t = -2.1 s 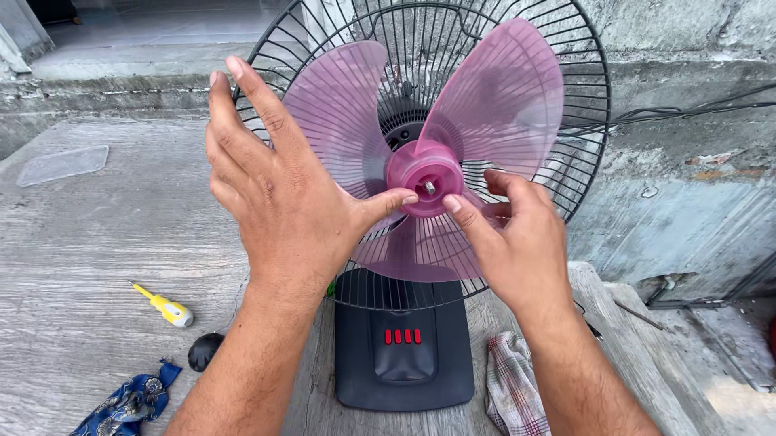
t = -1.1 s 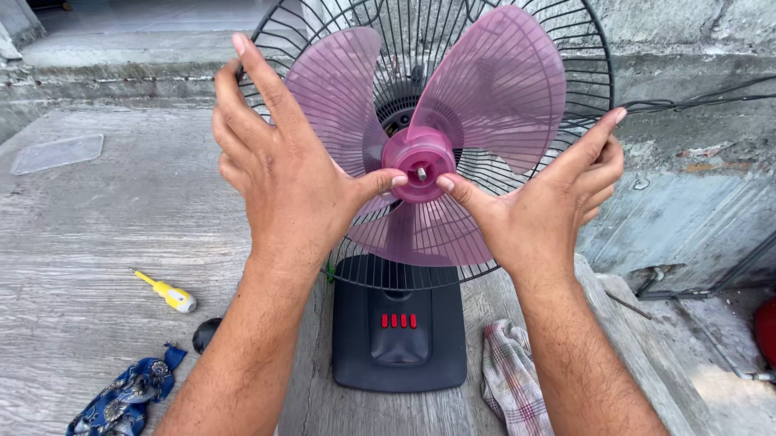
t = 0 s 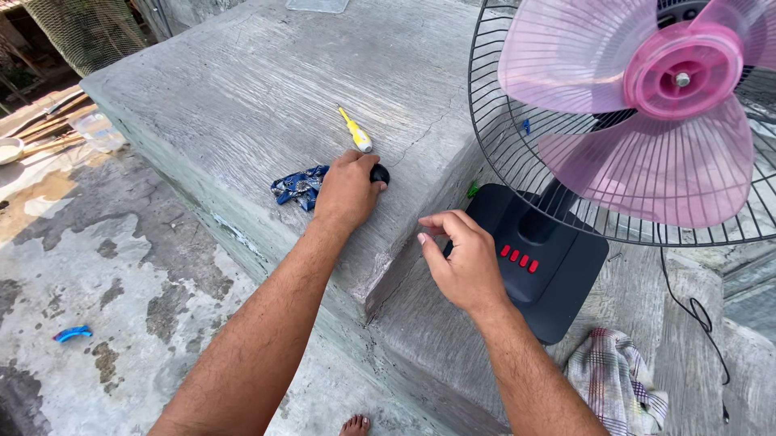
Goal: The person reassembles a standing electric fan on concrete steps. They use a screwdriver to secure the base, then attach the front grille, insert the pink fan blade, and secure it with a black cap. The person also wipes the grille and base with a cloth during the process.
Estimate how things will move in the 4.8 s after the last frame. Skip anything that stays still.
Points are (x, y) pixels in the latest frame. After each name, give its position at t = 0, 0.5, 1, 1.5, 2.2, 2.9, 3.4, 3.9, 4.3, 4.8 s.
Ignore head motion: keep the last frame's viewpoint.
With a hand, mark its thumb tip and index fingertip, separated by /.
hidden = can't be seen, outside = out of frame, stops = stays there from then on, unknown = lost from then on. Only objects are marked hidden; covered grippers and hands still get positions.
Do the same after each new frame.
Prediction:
round black cap: (377, 177) (489, 190) (571, 342) (619, 387) (689, 346) (691, 352) (669, 336) (678, 346) (675, 329) (657, 317)
white plaid cloth: (615, 381) (615, 381) (607, 389) (652, 428) (670, 386) (711, 422) (685, 384) (679, 389) (666, 388) (640, 378)
left hand: (382, 184)/(374, 155) (473, 161)/(488, 189) (573, 350)/(579, 326) (620, 409)/(623, 370) (675, 357)/(711, 328) (684, 362)/(688, 324) (675, 350)/(679, 321) (666, 349)/(695, 327) (673, 335)/(685, 314) (668, 318)/(671, 310)
right hand: (424, 236)/(424, 222) (487, 220)/(517, 176) (611, 378)/(657, 374) outside/(681, 422) (745, 352)/(732, 344) outside/(764, 378) (706, 363)/(718, 355) (709, 355)/(717, 350) (727, 351)/(712, 341) (694, 331)/(690, 327)

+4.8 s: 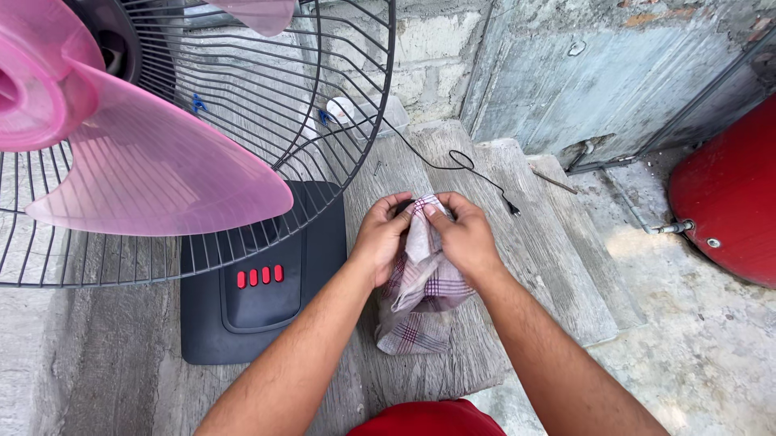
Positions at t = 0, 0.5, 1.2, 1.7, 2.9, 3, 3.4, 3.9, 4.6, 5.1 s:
round black cap: (404, 211) (408, 240) hidden hidden hidden hidden hidden (157, 305) (164, 308) (178, 316)
white plaid cloth: (421, 279) (424, 283) (387, 284) (369, 272) (355, 287) (348, 290) (357, 299) (338, 292) (301, 223) (305, 238)
left hand: (410, 206)/(412, 194) (402, 216)/(396, 223) (220, 229)/(194, 223) (212, 222)/(195, 213) (206, 218)/(184, 214) (208, 219)/(185, 214) (196, 222)/(190, 212) (169, 280)/(159, 270) (176, 290)/(161, 282) (193, 302)/(165, 299)
right hand: (426, 208)/(425, 205) (423, 214)/(430, 210) (309, 202)/(303, 184) (305, 249)/(290, 249) (243, 319)/(234, 315) (220, 338)/(223, 318) (303, 302)/(288, 297) (220, 328)/(213, 309) (175, 214)/(196, 195) (174, 261)/(173, 247)

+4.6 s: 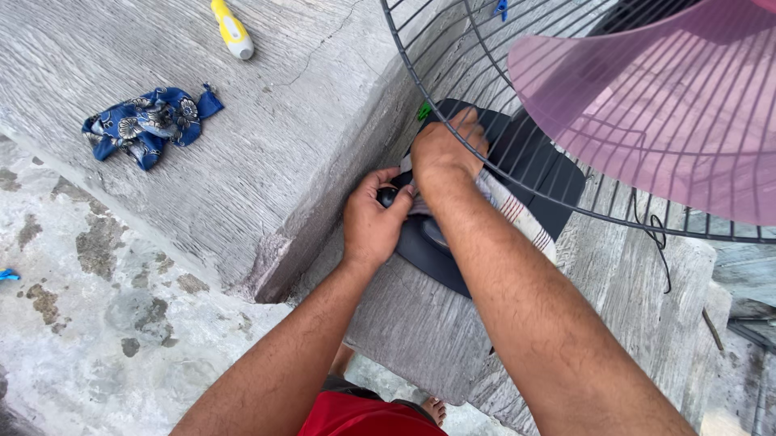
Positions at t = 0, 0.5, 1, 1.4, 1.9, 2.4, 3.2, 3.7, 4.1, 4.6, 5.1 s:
round black cap: (387, 195) (394, 211) (389, 211) (405, 205) hidden hidden hidden hidden hidden hidden hidden
white plaid cloth: (497, 206) (491, 218) (498, 245) (473, 257) (569, 292) stops
blue patterned cloth: (150, 124) (150, 124) (150, 124) (150, 124) (145, 119) (429, 220) (469, 129) (478, 187) (539, 183) (518, 225) (495, 270)
left hand: (411, 191)/(398, 172) (413, 210)/(398, 191) (415, 215)/(398, 191) (419, 204)/(422, 176) (224, 134)/(182, 93) (418, 255)/(420, 213) (399, 263)/(398, 249) (436, 257)/(432, 234) (459, 179)/(460, 165) (440, 209)/(470, 145) (440, 210)/(462, 158)
right hand: (436, 124)/(461, 121) (412, 162)/(415, 149) (427, 187)/(433, 186) (493, 224)/(507, 200) (446, 240)/(441, 221) (441, 219)/(437, 197) (450, 149)/(455, 154) (487, 204)/(488, 193) (541, 177)/(545, 171) (539, 214)/(539, 204) (499, 292)/(506, 282)

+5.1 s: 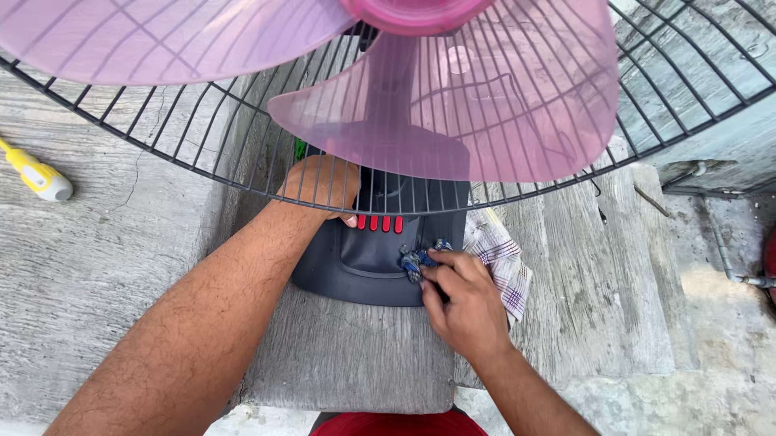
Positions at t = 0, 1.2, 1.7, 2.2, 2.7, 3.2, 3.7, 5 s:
blue patterned cloth: (421, 260) (414, 252) (393, 274) (360, 228) (330, 187) (302, 149) hidden (431, 218)
left hand: (349, 231)/(346, 173) (354, 227)/(349, 155) (353, 229)/(347, 157) (350, 212)/(350, 152) (333, 160)/(326, 141) (321, 305)/(311, 259) (320, 302)/(314, 260) (331, 268)/(321, 233)
right hand: (428, 282)/(430, 270) (421, 278)/(422, 266) (398, 290)/(404, 291) (334, 257)/(322, 245) (329, 280)/(323, 271) (316, 155)/(319, 156) (317, 140)/(323, 143) (433, 212)/(436, 200)

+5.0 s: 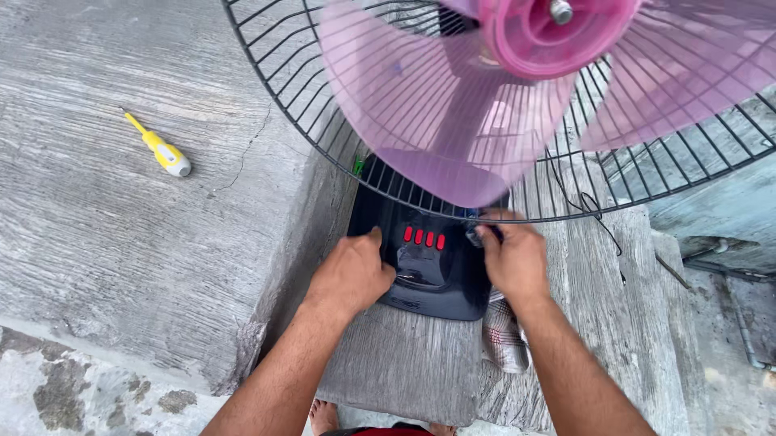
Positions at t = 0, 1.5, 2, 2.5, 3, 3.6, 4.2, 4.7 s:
blue patterned cloth: (477, 234) hidden (483, 157) (489, 161) (496, 168) hidden hidden (442, 201)
left hand: (382, 267)/(374, 235) (413, 223)/(402, 193) (417, 225)/(404, 190) (412, 220)/(401, 186) (424, 190)/(426, 171) (425, 144)/(426, 113) (424, 169)/(420, 150) (404, 186)/(406, 166)
right hand: (480, 228)/(483, 217) (468, 190)/(473, 175) (483, 155)/(478, 147) (468, 162)/(478, 147) (465, 166)/(488, 146) (467, 135)/(477, 104) (433, 190)/(464, 145) (422, 207)/(465, 164)

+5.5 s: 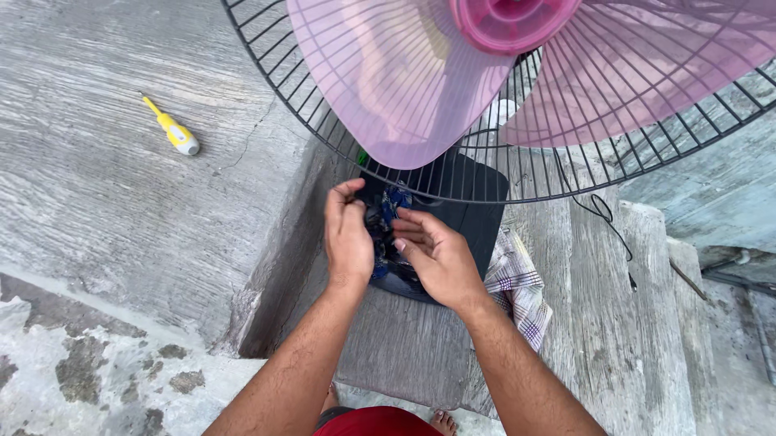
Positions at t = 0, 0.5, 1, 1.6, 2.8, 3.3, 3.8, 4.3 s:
pink three-blade fan propeller: (512, 10) (512, 10) (512, 10) (539, 2) (546, 9) (552, 13) (544, 18) (553, 7)
round black cap: hidden (404, 252) (563, 43) (506, 54) (542, 32) (551, 40) (539, 47) (551, 37)
blue patterned cloth: (387, 230) (366, 238) stops
left hand: (359, 199)/(360, 182) (405, 231)/(390, 208) (465, 39)/outside (491, 0)/outside (509, 56)/outside (507, 48)/outside (526, 3)/outside (536, 3)/outside
right hand: (399, 243)/(398, 212) (389, 270)/(409, 229) (519, 93)/(623, 15) (511, 89)/(512, 8) (524, 88)/(566, 11) (535, 103)/(597, 34) (523, 112)/(591, 54) (530, 117)/(593, 54)

